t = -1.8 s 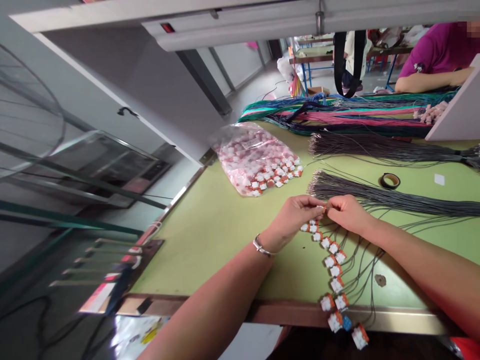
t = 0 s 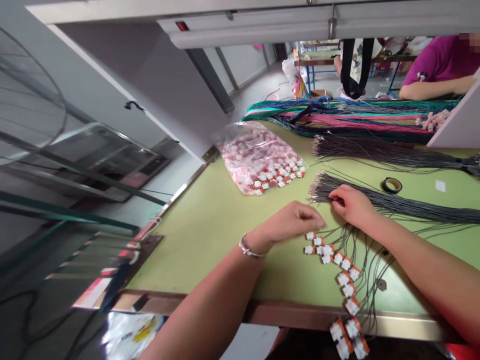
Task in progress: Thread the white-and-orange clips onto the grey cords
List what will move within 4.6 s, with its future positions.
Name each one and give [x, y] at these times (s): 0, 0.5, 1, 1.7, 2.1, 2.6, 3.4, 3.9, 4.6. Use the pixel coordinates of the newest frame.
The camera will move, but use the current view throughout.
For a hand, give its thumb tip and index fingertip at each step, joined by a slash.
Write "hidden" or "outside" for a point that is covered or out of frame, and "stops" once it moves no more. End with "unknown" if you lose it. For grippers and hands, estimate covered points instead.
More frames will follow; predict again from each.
left hand: [323, 221]/[324, 223] [318, 206]/[314, 207] [314, 191]/[319, 196] [316, 194]/[319, 197] [312, 193]/[315, 195] [303, 174]/[309, 178] [318, 188]/[319, 185] [318, 190]/[318, 188] [324, 195]/[322, 193]
right hand: [335, 201]/[330, 200] [329, 208]/[328, 201] [331, 199]/[330, 200] [326, 198]/[323, 196] [324, 202]/[323, 203] [324, 189]/[326, 193] [329, 188]/[332, 191] [327, 189]/[331, 192] [326, 191]/[332, 194]

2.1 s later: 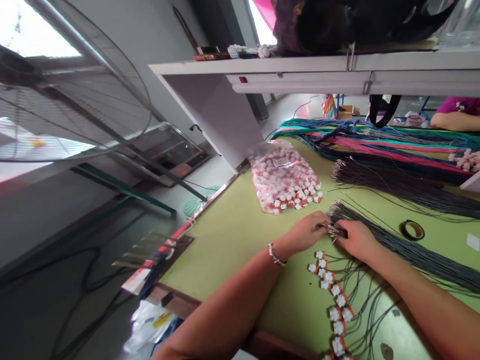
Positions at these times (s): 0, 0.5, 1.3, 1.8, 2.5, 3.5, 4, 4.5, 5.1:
white-and-orange clip: hidden hidden [333, 225] [332, 225] [338, 227] [322, 269] [326, 248] stops
white-and-orange clip: hidden [328, 193] [328, 193] [328, 193] [328, 193] [328, 193] [327, 193] [335, 222] [335, 225]
bundle of grey cords: [385, 240] [390, 240] [391, 241] [391, 242] [395, 243] [393, 240] stops
left hand: [326, 225]/[329, 228] [320, 202]/[325, 206] [333, 225]/[334, 220] [332, 227]/[333, 222] [337, 232]/[335, 229] [328, 258]/[335, 264] [329, 195]/[331, 195] [334, 223]/[332, 220] [333, 227]/[331, 224]
right hand: [337, 237]/[336, 237] [339, 225]/[340, 229] [343, 225]/[346, 228] [341, 225]/[345, 229] [341, 227]/[346, 230] [343, 222]/[342, 220] [346, 223]/[348, 225] [345, 223]/[348, 226] [343, 224]/[344, 227]

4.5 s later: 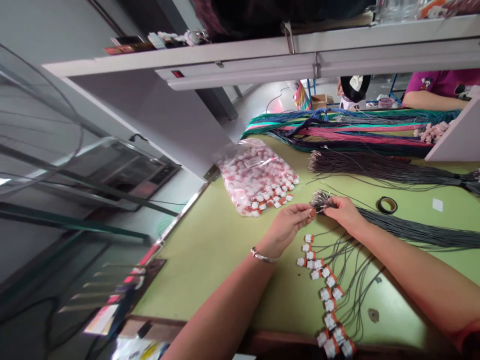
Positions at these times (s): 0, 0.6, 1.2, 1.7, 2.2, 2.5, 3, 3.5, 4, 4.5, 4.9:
white-and-orange clip: [312, 212] [312, 215] [317, 216] [319, 217] [314, 242] [308, 233] stops
white-and-orange clip: hidden hidden hidden hidden hidden [290, 199] [304, 214] [312, 216] [312, 216] [314, 215] [316, 216]
left hand: [312, 213]/[311, 210] [311, 217]/[309, 214] [318, 219]/[314, 218] [321, 221]/[316, 220] [318, 245]/[316, 243] [295, 202]/[297, 199] [302, 209]/[302, 199] [311, 216]/[312, 211] [314, 218]/[311, 213] [315, 221]/[313, 222] [319, 222]/[313, 219]

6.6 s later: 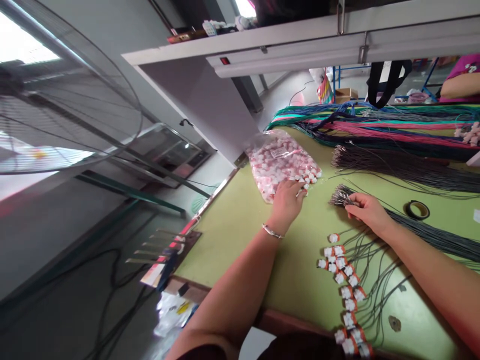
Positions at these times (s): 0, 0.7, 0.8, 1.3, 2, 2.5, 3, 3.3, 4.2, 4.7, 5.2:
white-and-orange clip: hidden [324, 189] [325, 194] [335, 207] [337, 207] [340, 208] [339, 209] [342, 209] [342, 210] [352, 255] [331, 229]
left hand: [306, 192]/[309, 189] [318, 191]/[320, 182] [326, 194]/[330, 187] [333, 206]/[331, 199] [336, 211]/[337, 207] [341, 212]/[340, 212] [341, 211]/[337, 209] [344, 212]/[341, 210] [343, 212]/[342, 210] [342, 244]/[352, 250] [307, 203]/[311, 203]

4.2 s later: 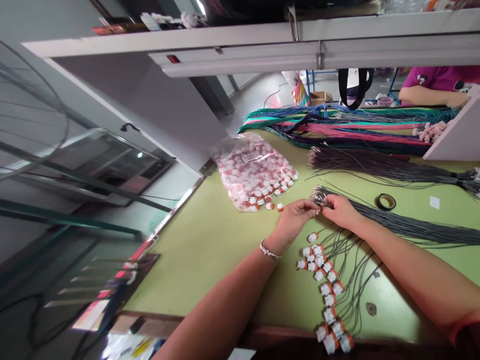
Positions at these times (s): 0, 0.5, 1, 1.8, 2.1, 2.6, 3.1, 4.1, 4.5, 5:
white-and-orange clip: [319, 209] [330, 252] [309, 229] stops
white-and-orange clip: [280, 206] [280, 206] [282, 204] [308, 212] [311, 214] [301, 209] [306, 210] [308, 210] stops
left hand: [320, 211]/[318, 209] [320, 243]/[330, 247] [284, 206]/[289, 205] [313, 210]/[311, 212] [314, 212]/[312, 215] [304, 201]/[307, 208] [308, 208]/[309, 207] [313, 206]/[309, 213] stops

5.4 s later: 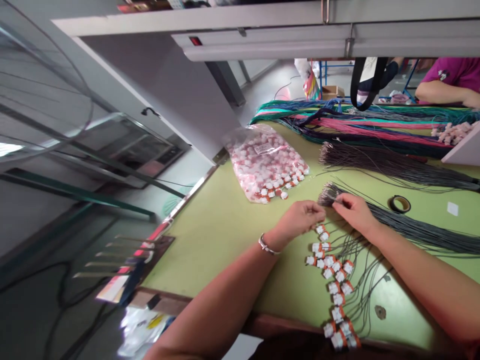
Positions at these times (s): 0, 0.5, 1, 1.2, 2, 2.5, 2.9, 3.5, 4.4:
white-and-orange clip: [323, 219] [329, 230] [329, 230] [329, 230] [329, 230] [329, 230] [329, 230] [329, 230] hidden
white-and-orange clip: [283, 195] [286, 195] [317, 205] [322, 206] [330, 209] [326, 208] [330, 209] [330, 211] [321, 229]
left hand: [329, 219]/[325, 221] [289, 199]/[291, 199] [318, 202]/[317, 206] [324, 203]/[324, 206] [331, 210]/[329, 209] [328, 205]/[323, 206] [332, 206]/[326, 208] [333, 207]/[328, 210] [282, 194]/[285, 185]

